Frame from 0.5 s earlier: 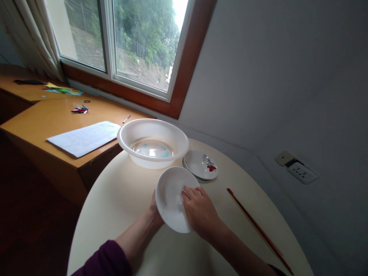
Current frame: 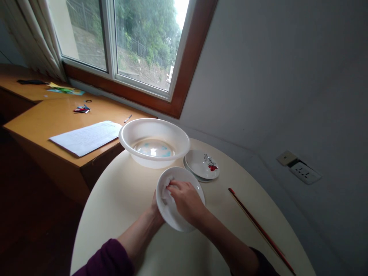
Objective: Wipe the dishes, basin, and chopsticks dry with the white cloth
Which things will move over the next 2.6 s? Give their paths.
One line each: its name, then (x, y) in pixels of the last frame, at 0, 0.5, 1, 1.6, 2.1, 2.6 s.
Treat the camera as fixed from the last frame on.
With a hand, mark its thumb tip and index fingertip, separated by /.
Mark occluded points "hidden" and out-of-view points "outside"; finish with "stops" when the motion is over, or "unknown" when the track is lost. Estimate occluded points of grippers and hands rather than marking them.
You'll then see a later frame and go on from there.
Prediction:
white cloth: (168, 191) (175, 212) (197, 199) (177, 213) (173, 206) (194, 198)
right hand: (174, 195)/(165, 192) (179, 231)/(178, 229) (205, 192)/(203, 198) (190, 222)/(186, 221) (168, 239)/(161, 207) (196, 210)/(184, 206)

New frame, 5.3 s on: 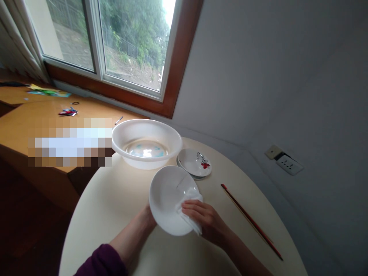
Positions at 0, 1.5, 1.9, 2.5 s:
plain white dish: (175, 200) hidden (175, 190) (174, 203)
white cloth: (191, 210) (184, 209) (188, 204) (189, 209)
right hand: (189, 218)/(180, 215) (183, 216)/(175, 209) (182, 211)/(179, 206) (188, 208)/(181, 202)

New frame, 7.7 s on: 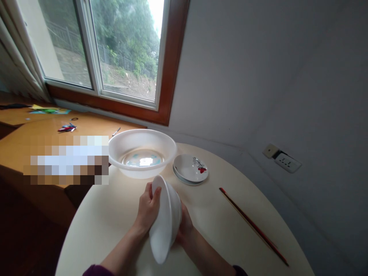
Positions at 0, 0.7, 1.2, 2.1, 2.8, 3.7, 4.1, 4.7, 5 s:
plain white dish: hidden (169, 219) (171, 212) (175, 222) (175, 224) (170, 214) (174, 212) (172, 210) (174, 207)
white cloth: (161, 249) (175, 247) (185, 245) (203, 216) hidden (193, 238) stops
right hand: (173, 190)/(155, 196) (182, 204)/(161, 212) (195, 217)/(174, 212) (195, 222)/(188, 205) (192, 220)/(187, 221) (187, 210)/(184, 225) (197, 221)/(204, 195) (186, 228)/(187, 226) (189, 226)/(186, 228)

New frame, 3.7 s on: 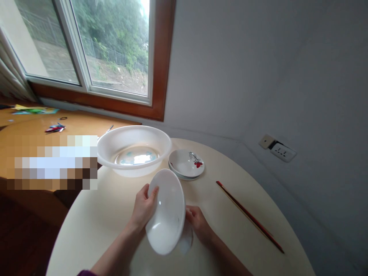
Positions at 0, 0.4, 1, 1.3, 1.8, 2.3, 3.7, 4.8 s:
plain white dish: (166, 212) (169, 209) (167, 208) (168, 205) (174, 195) (196, 154) (188, 161) (186, 162)
white cloth: (186, 238) (179, 225) stops
left hand: (159, 186)/(155, 194) (158, 187)/(154, 195) (155, 184)/(149, 194) (150, 181)/(149, 190) (149, 180)/(154, 183) (152, 182)/(154, 187) stops
right hand: (182, 206)/(180, 221) (192, 218)/(199, 191) (181, 225)/(181, 224) (185, 223)/(182, 225) (189, 213)/(193, 213) (198, 173)/(206, 170) (188, 174)/(197, 170) (187, 175)/(195, 171)

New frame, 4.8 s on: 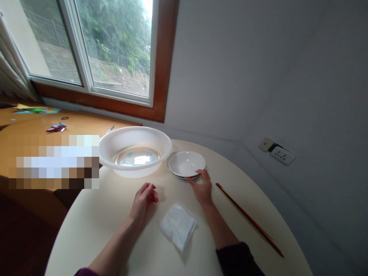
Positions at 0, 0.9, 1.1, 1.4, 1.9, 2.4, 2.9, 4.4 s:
white cloth: (179, 226) (179, 226) (179, 226) (179, 226) (179, 226) (179, 226) (186, 227) (165, 200)
dark brown chopstick: (248, 219) (248, 219) (248, 219) (248, 219) (248, 219) (248, 219) (248, 219) (264, 236)
left hand: (154, 184)/(154, 190) (155, 184)/(155, 190) (155, 184)/(155, 190) (155, 184)/(154, 191) (154, 184)/(155, 190) (162, 191)/(160, 195) (181, 239)/(182, 231) (161, 195)/(164, 188)
right hand: (187, 177)/(195, 172) (186, 178)/(193, 175) (185, 178)/(192, 175) (185, 178)/(191, 175) (198, 182)/(197, 179) (232, 202)/(239, 197) (221, 203)/(221, 200) (225, 201)/(220, 203)

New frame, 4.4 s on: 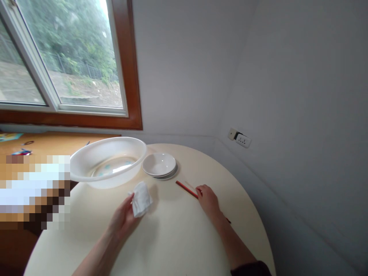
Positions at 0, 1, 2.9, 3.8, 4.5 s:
white cloth: (141, 199) (137, 203) (146, 232) (125, 239) (137, 239)
left hand: (137, 196)/(140, 190) (135, 196)/(139, 191) (139, 232)/(140, 222) (116, 223)/(116, 232) (131, 224)/(132, 223)
right hand: (199, 189)/(196, 192) (192, 193)/(192, 196) (161, 236)/(163, 232) (176, 264)/(183, 275) (147, 273)/(155, 258)

